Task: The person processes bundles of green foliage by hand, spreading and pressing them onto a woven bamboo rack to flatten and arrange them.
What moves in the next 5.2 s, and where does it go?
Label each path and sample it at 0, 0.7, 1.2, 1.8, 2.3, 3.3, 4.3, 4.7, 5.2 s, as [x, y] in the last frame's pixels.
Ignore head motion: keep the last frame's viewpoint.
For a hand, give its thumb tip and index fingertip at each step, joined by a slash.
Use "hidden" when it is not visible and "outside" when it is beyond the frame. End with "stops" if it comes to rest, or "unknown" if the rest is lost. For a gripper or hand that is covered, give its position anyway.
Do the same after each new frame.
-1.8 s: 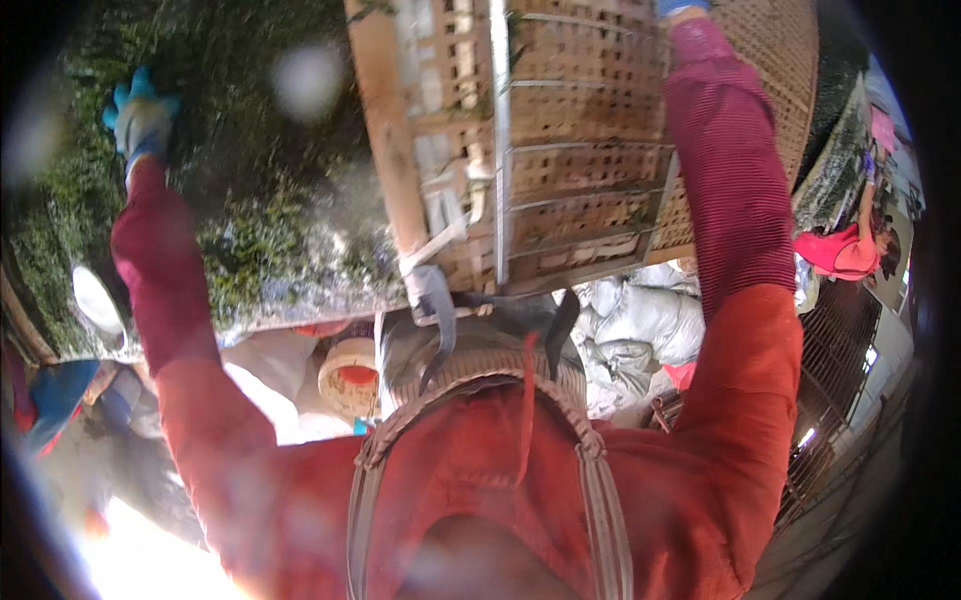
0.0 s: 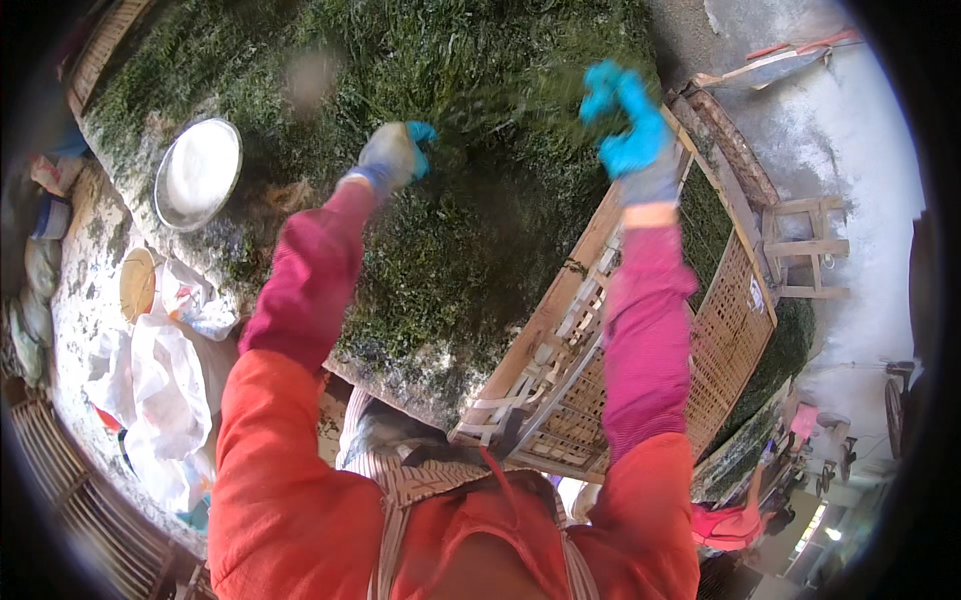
bundle of green foliage: [503, 109] [504, 131] [632, 111] [702, 244] [605, 316] [627, 310] [622, 296] [629, 310] [615, 305]
left hand: [418, 158]/[433, 136] [410, 125]/[378, 65] [454, 183]/[451, 181] [541, 299]/[545, 247] [640, 290]/[646, 302] [627, 329]/[638, 306] [498, 311]/[507, 280] [646, 310]/[657, 302] [606, 320]/[616, 296]
right hand: [627, 76]/[607, 62] [536, 135]/[526, 127] [726, 70]/[704, 66] [743, 255]/[714, 248] [635, 361]/[618, 349] [653, 343]/[663, 324] [642, 341]/[652, 325] [644, 357]/[650, 343] [638, 346]/[645, 329]

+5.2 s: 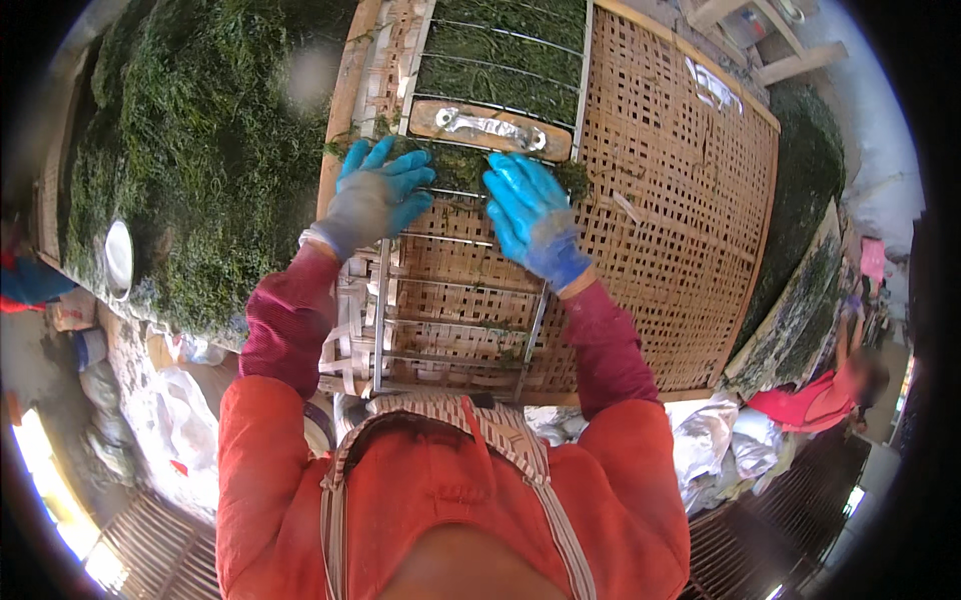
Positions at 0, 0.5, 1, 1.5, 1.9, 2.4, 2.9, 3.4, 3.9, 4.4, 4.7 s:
bundle of green foliage: [463, 169] [503, 177] [446, 161] [467, 160] [481, 174] [467, 168] [478, 158] [489, 169] stops
left hand: [417, 194]/[423, 160] [393, 155]/[398, 138] [541, 213]/[557, 177] [458, 182]/[420, 152] [376, 229]/[353, 200] [377, 235]/[358, 204] [462, 203]/[460, 160] [304, 257]/[294, 246] [217, 269]/[213, 252] [504, 183]/[498, 151] [499, 207]/[510, 178]
right hand: [493, 206]/[492, 180] [422, 191]/[417, 164] [440, 194]/[446, 163] [463, 199]/[471, 168] [451, 192]/[438, 146] [502, 171]/[502, 144] [470, 198]/[472, 177] [540, 200]/[551, 176] [538, 198]/[545, 178] [570, 203]/[586, 177] [581, 195]/[585, 163]

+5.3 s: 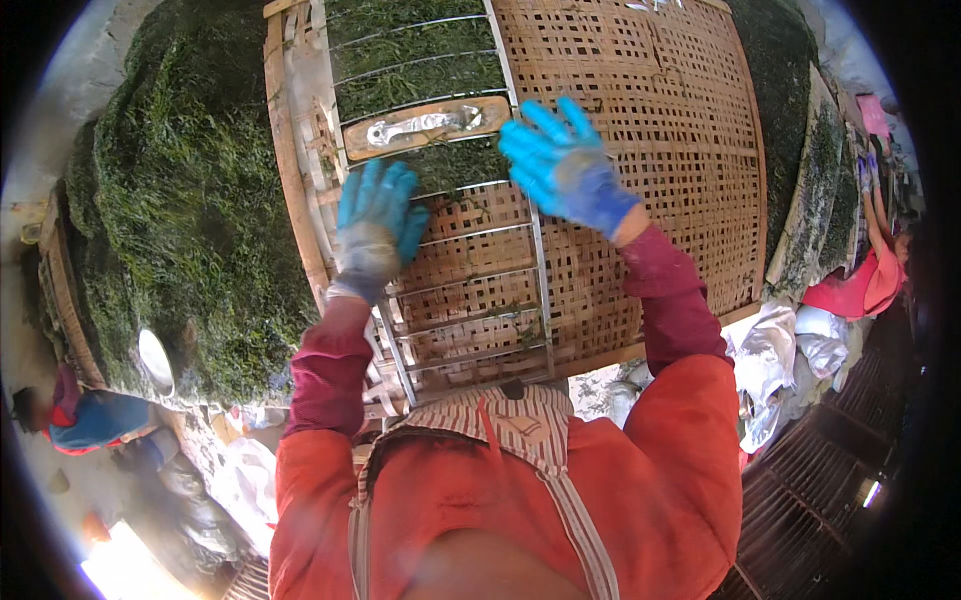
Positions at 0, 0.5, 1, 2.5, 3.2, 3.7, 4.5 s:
wooden press block with metal handle: [426, 126] [426, 126] [423, 124] [439, 173] [430, 170] stops
bundle of green foliage: hidden hidden hidden hidden [169, 244] [179, 196] [244, 236]
left hand: [426, 207]/[417, 174] [389, 217]/[364, 179] [309, 233]/[284, 214] [278, 235]/[243, 199] [163, 247]/[154, 231] [135, 239]/[125, 222] [227, 269]/[222, 271]
right hand: [521, 163]/[514, 136] [465, 171]/[481, 120] [393, 164]/[368, 119] [450, 120]/[446, 91] [447, 117]/[447, 82] [230, 220]/[220, 200] [224, 225]/[230, 228]

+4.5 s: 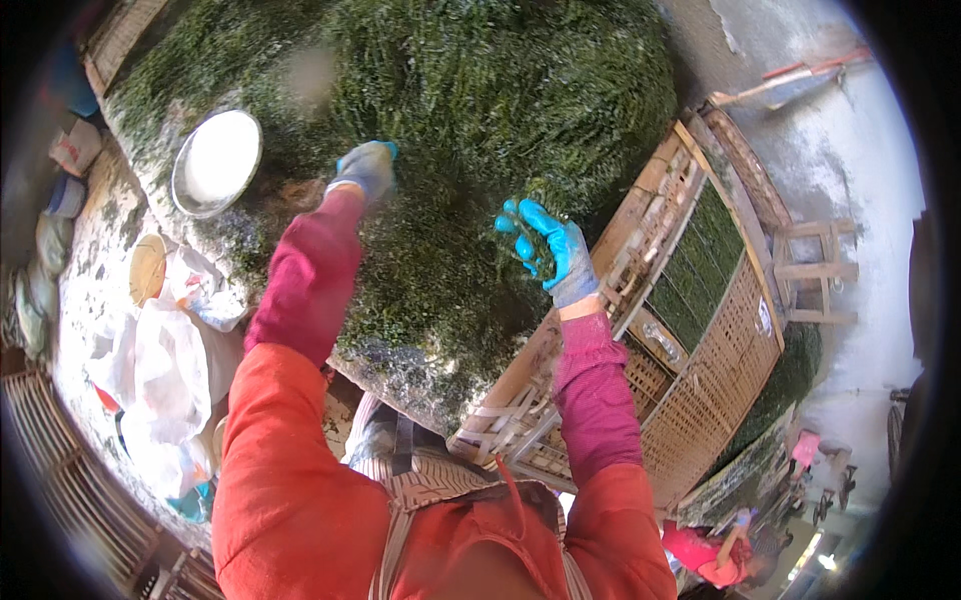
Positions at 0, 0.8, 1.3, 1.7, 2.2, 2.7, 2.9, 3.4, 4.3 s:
bundle of green foliage: [533, 232] [602, 356] [626, 349] [638, 363] [615, 332] [613, 334] [618, 338] [633, 355] [637, 362]
left hand: [377, 179]/[369, 173] [613, 320]/[626, 313] [615, 326]/[636, 276] [612, 351]/[641, 328] [455, 322]/[432, 306] [365, 317]/[362, 298] [403, 326]/[416, 305] [602, 327]/[624, 311] [592, 315]/[602, 300]
right hand: [534, 205]/[517, 203] [611, 391]/[605, 370] [640, 371]/[638, 361] [678, 386]/[687, 372] [636, 382]/[641, 365] [635, 382]/[641, 367] [634, 383]/[640, 368] [646, 393]/[655, 380] [592, 352]/[598, 339]

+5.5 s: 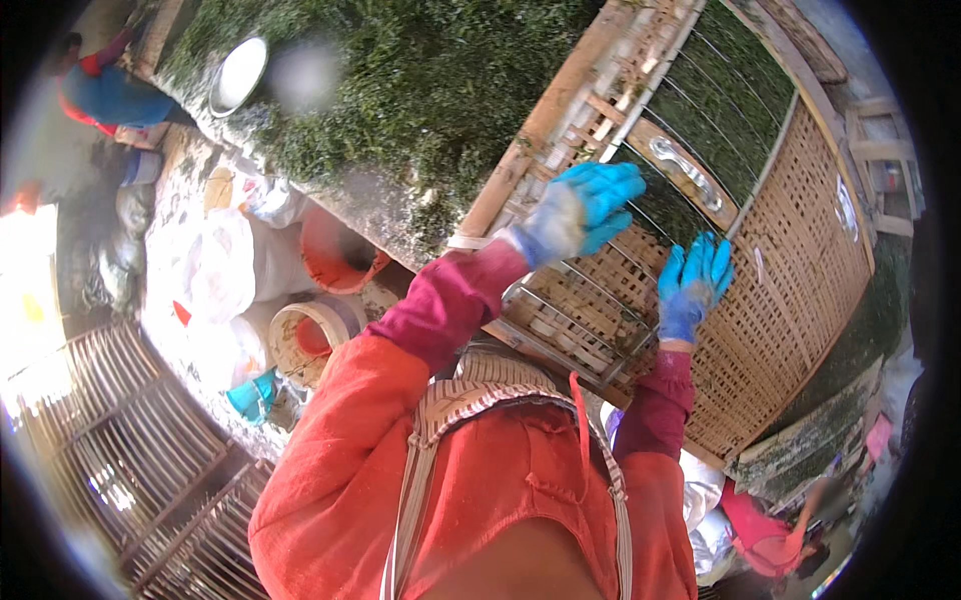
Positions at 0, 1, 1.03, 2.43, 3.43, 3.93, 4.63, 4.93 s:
wooden press block with metal handle: [683, 172] [683, 172] [683, 172] [683, 172] [683, 172] [686, 176] [670, 219] [652, 194]
bundle of green foliage: [661, 206] [656, 204] [656, 207] [690, 185] stops
left hand: [610, 222]/[619, 186] [652, 228]/[656, 185] [647, 228]/[655, 188] [609, 216]/[630, 183] [608, 221]/[623, 185] [658, 166]/[669, 152] [665, 233]/[670, 203] [452, 76]/[434, 16]
right hand: [673, 249]/[696, 240] [682, 260]/[698, 239] [677, 259]/[690, 237] [665, 229]/[693, 210] [676, 249]/[688, 236] [589, 255]/[590, 218] [592, 262]/[595, 239] [603, 262]/[606, 224]

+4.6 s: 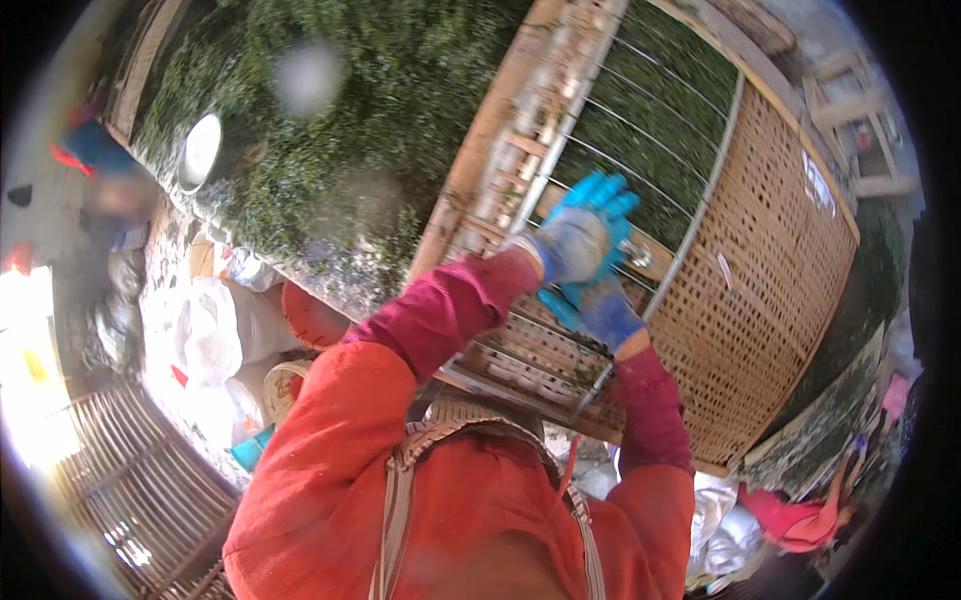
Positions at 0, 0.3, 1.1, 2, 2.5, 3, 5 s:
wooden press block with metal handle: [619, 243] [597, 229] stops
bundle of green foliage: hidden hidden [350, 52] outside [504, 109] [359, 10] [593, 274]
left hand: [617, 257]/[621, 225] [391, 133]/[367, 75] [346, 90]/[350, 51] [435, 131]/[433, 88] [368, 75]/[392, 41] outside [553, 277]/[569, 237]
right hand: [547, 298]/[548, 274] [558, 296]/[556, 258] [553, 287]/[549, 251] outside [500, 86]/[489, 85] [393, 57]/[389, 37] [653, 300]/[668, 277]

